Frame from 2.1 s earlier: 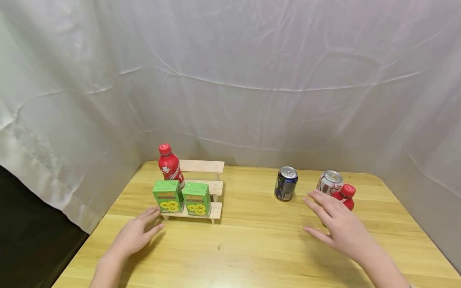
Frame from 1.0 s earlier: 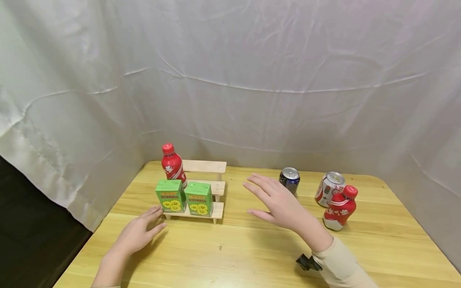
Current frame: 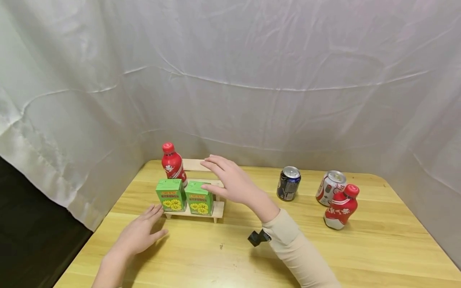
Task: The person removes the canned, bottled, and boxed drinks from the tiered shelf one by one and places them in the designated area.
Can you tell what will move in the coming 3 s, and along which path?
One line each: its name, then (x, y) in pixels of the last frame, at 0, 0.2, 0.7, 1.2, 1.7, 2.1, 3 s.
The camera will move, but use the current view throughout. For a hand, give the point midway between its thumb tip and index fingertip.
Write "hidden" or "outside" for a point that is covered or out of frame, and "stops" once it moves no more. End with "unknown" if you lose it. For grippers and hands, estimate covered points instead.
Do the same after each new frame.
right hand: (203, 175) (194, 172) (183, 160) (177, 162) (172, 161) (173, 161) (174, 157)

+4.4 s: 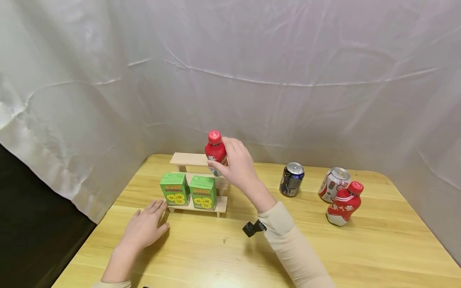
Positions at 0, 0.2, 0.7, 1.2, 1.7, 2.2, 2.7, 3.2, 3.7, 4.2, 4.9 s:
red drink bottle: (216, 153) (223, 156) (238, 170) (262, 183) (281, 189) (295, 192) (299, 196) (302, 198) stops
right hand: (215, 151) (221, 155) (237, 169) (257, 185) (276, 192) (289, 196) (293, 195) (296, 195) (301, 194) (304, 193) (309, 184)

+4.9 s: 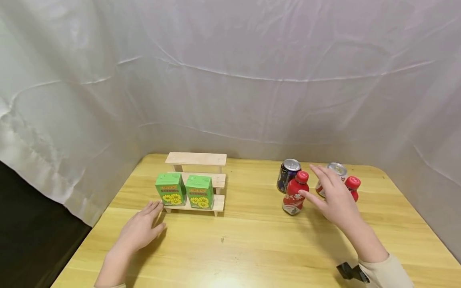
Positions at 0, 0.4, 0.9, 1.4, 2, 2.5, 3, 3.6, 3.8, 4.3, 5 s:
green drink carton: (200, 192) (200, 192) (200, 192) (200, 192) (200, 192) (200, 192) (199, 192) (197, 195) (198, 195) (205, 194) (232, 196)
right hand: (306, 181) (293, 178) (267, 180) (237, 184) (210, 187) (200, 182) (199, 185) (196, 191) (197, 192) (204, 191) (231, 194)

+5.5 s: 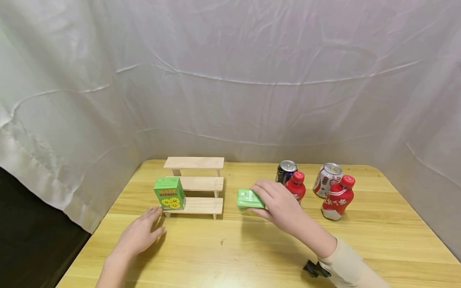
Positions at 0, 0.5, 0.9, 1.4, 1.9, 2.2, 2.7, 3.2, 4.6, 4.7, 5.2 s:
green drink carton: (251, 201) (270, 206) (292, 211) (314, 215) (334, 220) (344, 222) (349, 226) stops
right hand: (250, 200) (269, 203) (289, 207) (315, 211) (335, 216) (345, 217) (349, 222) (352, 224) (353, 219) (352, 218) (329, 213)

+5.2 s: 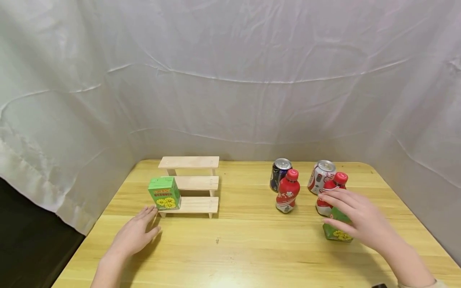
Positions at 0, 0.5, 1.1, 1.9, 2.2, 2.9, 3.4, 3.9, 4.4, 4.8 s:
right hand: (322, 210) (296, 207) (261, 207) (221, 198) (209, 196) (184, 189) (172, 185) (165, 184) stops

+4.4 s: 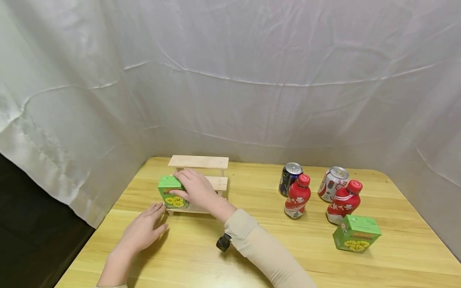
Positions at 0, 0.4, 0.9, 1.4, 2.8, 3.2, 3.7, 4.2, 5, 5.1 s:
green drink carton: (173, 192) (173, 193) (174, 194) (180, 193) (226, 199) (248, 201) (270, 212) (285, 222) (295, 225) (296, 225)
right hand: (173, 183) (172, 184) (173, 185) (180, 185) (226, 193) (248, 195) (270, 205) (285, 215) (294, 217) (295, 217)

